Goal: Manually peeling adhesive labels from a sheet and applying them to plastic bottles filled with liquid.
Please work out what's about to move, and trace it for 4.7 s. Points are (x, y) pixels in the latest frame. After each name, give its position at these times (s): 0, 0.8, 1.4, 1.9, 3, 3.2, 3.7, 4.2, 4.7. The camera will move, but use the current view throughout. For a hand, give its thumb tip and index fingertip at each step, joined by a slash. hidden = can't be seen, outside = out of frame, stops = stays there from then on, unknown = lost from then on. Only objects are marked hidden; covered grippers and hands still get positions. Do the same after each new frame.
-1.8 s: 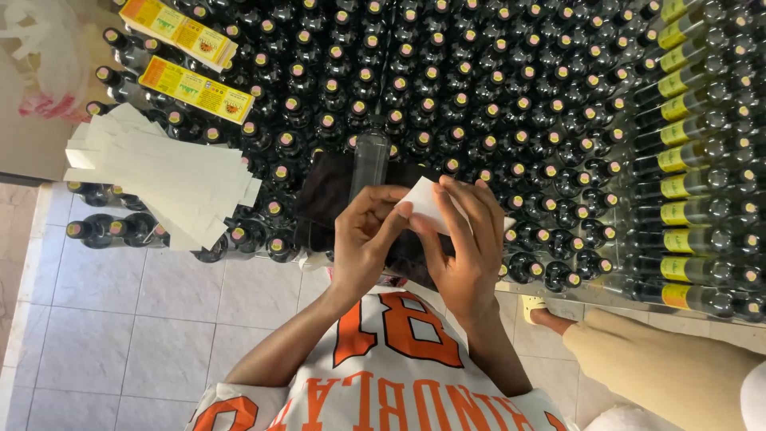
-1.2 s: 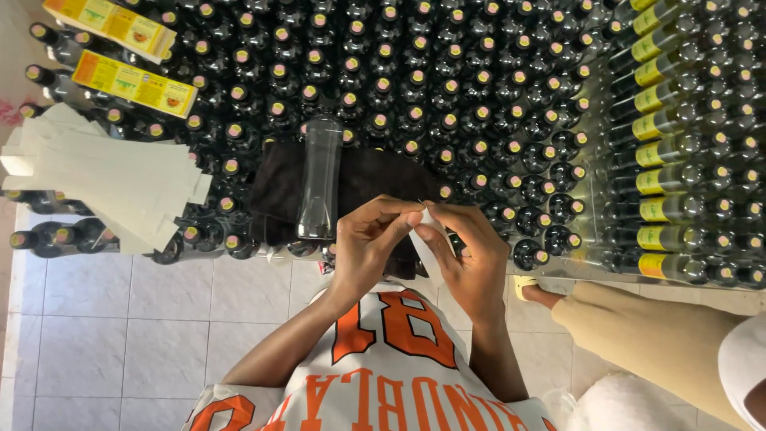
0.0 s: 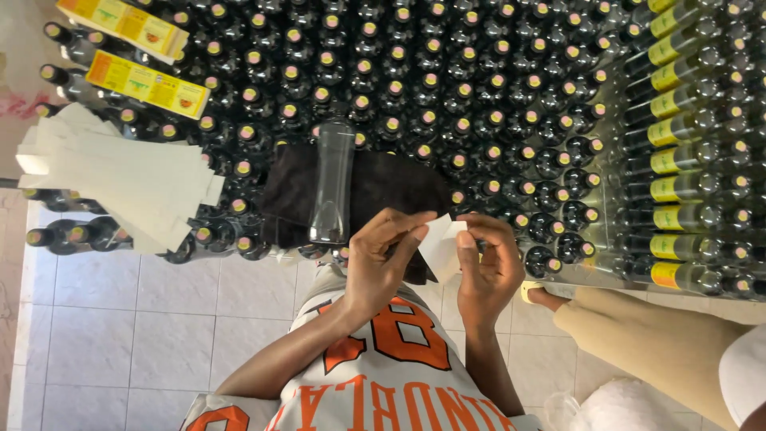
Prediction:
yellow adhesive label: (436, 244) (291, 241) (332, 217) (322, 190) (272, 195) (297, 198) (320, 214) (343, 248) (330, 243)
white label backing strip: (444, 249) (335, 250) (362, 224) (221, 178) (122, 167) stops
left hand: (424, 227)/(431, 215) (285, 246)/(285, 207) (277, 246)/(329, 207) (114, 167)/(157, 149) (256, 196)/(288, 185) (282, 196)/(298, 183) (294, 218)/(302, 207) (310, 251)/(311, 211) (296, 237)/(298, 239)
right hand: (463, 231)/(464, 230) (322, 254)/(329, 243) (322, 249)/(318, 239) (374, 216)/(373, 205) (328, 242)/(298, 245) (361, 231)/(331, 234) (372, 249)/(393, 201) (354, 249)/(372, 232) (350, 248)/(363, 235)

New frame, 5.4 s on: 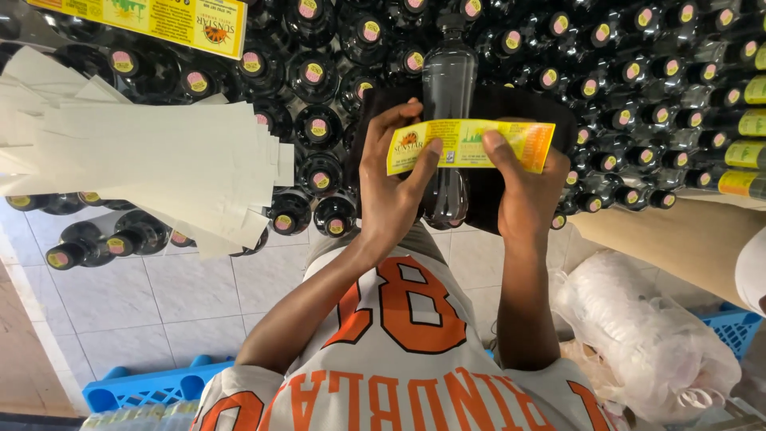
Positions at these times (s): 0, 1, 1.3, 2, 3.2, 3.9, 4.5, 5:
clear plastic bottle with black cap: (449, 115) (449, 115) (449, 115) (449, 115) (441, 121) (585, 109) (595, 116) (534, 180)
yellow adhesive label: (467, 144) (465, 130) (465, 131) (465, 131) (463, 132) (580, 182) (570, 192) (558, 258)
left hand: (439, 144)/(432, 134) (437, 134)/(430, 112) (437, 135)/(430, 113) (435, 134)/(430, 117) (433, 130)/(428, 113) (606, 202)/(605, 136) (615, 217)/(622, 190) (548, 222)/(599, 201)
right hand: (479, 137)/(494, 138) (479, 118)/(486, 115) (477, 120)/(483, 113) (479, 121)/(484, 113) (474, 123)/(471, 128) (489, 231)/(527, 132) (489, 209)/(501, 192) (511, 218)/(536, 182)

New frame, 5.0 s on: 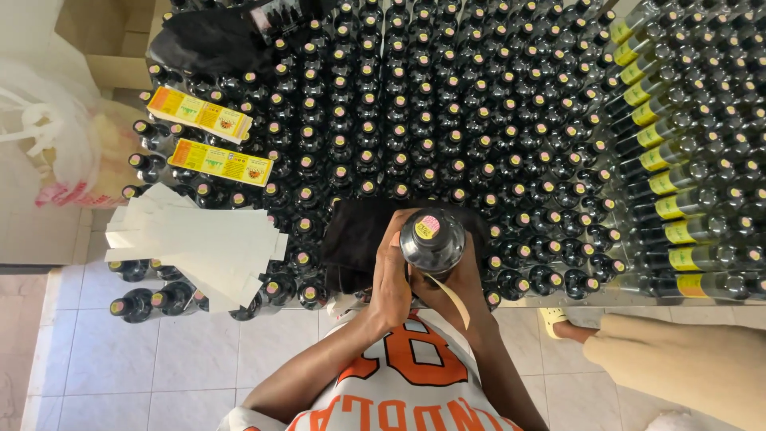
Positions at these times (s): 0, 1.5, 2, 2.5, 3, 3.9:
clear plastic bottle with black cap: (432, 243) (415, 219) (431, 217) (433, 215) (439, 218) (456, 216)
yellow adhesive label: (437, 281) (424, 249) (436, 249) (440, 246) (448, 247) (467, 243)
left hand: (392, 231)/(434, 228) (421, 245)/(414, 204) (440, 240)/(431, 204) (435, 237)/(425, 198) (449, 242)/(433, 206) (486, 255)/(469, 208)
right hand: (417, 267)/(427, 240) (410, 287)/(447, 211) (414, 285)/(469, 212) (419, 273)/(483, 223) (431, 274)/(495, 231) (446, 281)/(509, 242)

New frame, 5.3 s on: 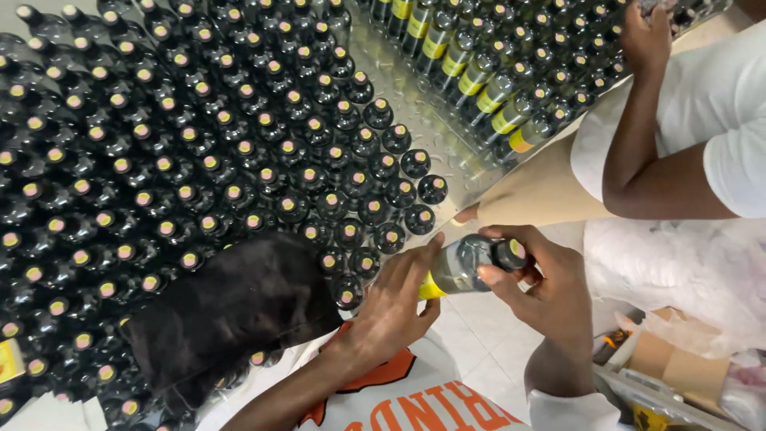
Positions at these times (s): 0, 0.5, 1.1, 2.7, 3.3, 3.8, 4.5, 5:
clear plastic bottle with black cap: (464, 263) (527, 175) (515, 144) (493, 161) stops
yellow adhesive label: (431, 285) (506, 180) (501, 152) (490, 164) stops
clear plastic bottle with black cap: hidden hidden hidden hidden (229, 301) (212, 308) (193, 309) (193, 309)
yellow adhesive label: hidden hidden hidden outside outside outside (60, 387) (83, 417)
white label backing strip: hidden hidden hidden hidden hidden hidden (173, 327) (207, 344)
left hand: (435, 297)/(436, 235) (412, 268)/(397, 219) (312, 275)/(295, 247) (7, 383)/outside (7, 382)/(2, 374) outside (53, 412)/(56, 395) (104, 413)/(107, 397)
right hand: (485, 267)/(489, 238) (545, 165)/(558, 153) (525, 138)/(534, 130) unknown

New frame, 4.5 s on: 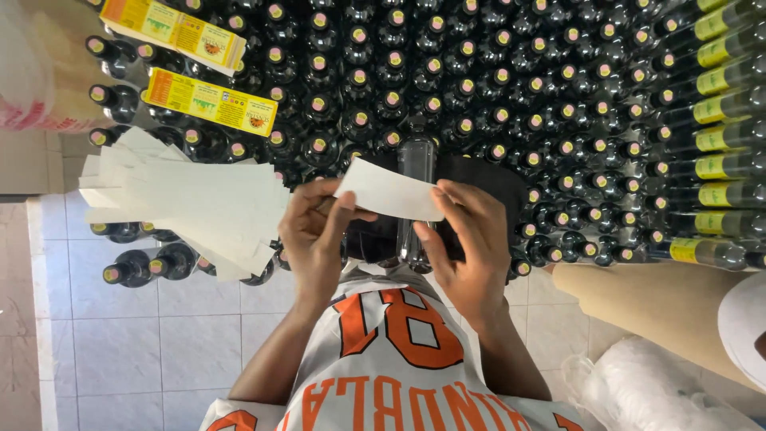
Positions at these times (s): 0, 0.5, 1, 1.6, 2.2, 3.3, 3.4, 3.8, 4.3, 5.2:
yellow adhesive label: (389, 192) (399, 230) (361, 222) (382, 253) (393, 257) (425, 244) (426, 239) (440, 223) (444, 214) (428, 199)
white label backing strip: (389, 192) (412, 226) (378, 207) (419, 223) (397, 244) (194, 195) stops
left hand: (346, 202)/(345, 189) (389, 234)/(393, 222) (317, 212)/(323, 202) (360, 262)/(362, 244) (353, 268)/(382, 250) (380, 275)/(376, 245) (417, 283)/(411, 245) (403, 237)/(406, 217) (407, 219)/(407, 213) (402, 195)/(398, 185)
right hand: (417, 221)/(436, 187) (391, 237)/(398, 215) (435, 254)/(438, 255) (437, 249)/(440, 245) (367, 278)/(363, 269) (466, 258)/(458, 246) (447, 263)/(433, 244) (427, 287)/(431, 240) (477, 239)/(459, 232) (440, 197)/(443, 188)

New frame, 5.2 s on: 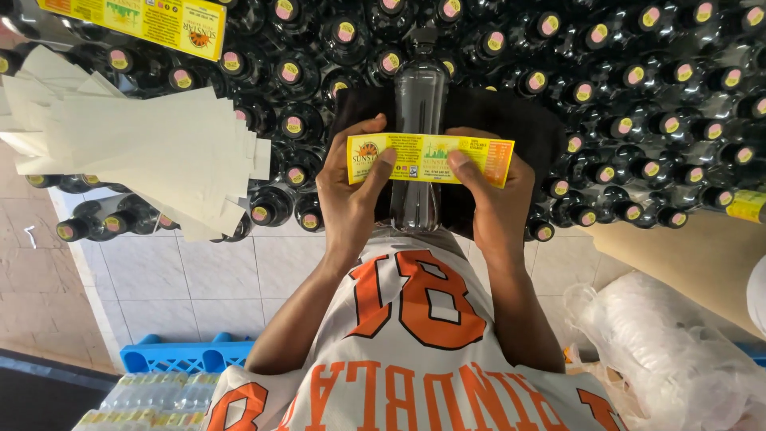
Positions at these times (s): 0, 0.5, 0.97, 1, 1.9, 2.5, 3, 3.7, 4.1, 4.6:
clear plastic bottle with black cap: (419, 129) (419, 129) (419, 129) (419, 129) (419, 129) (419, 129) (419, 129) (419, 129) (415, 128) (447, 118)
yellow adhesive label: (430, 159) (428, 148) (428, 152) (429, 153) (430, 148) (429, 149) (428, 149) (426, 148) (428, 148) (461, 153)
left hand: (396, 151)/(392, 135) (395, 145)/(390, 130) (395, 146)/(390, 127) (396, 146)/(391, 127) (391, 147)/(389, 131) (390, 149)/(387, 132) (388, 148)/(386, 131) (389, 148)/(387, 134) (389, 147)/(388, 138) (423, 153)/(415, 126)
right hand: (448, 153)/(453, 139) (446, 145)/(450, 132) (445, 144)/(449, 131) (446, 145)/(450, 132) (451, 142)/(463, 138) (450, 144)/(463, 140) (448, 143)/(460, 141) (443, 140)/(454, 139) (442, 144)/(455, 145) (480, 150)/(493, 147)

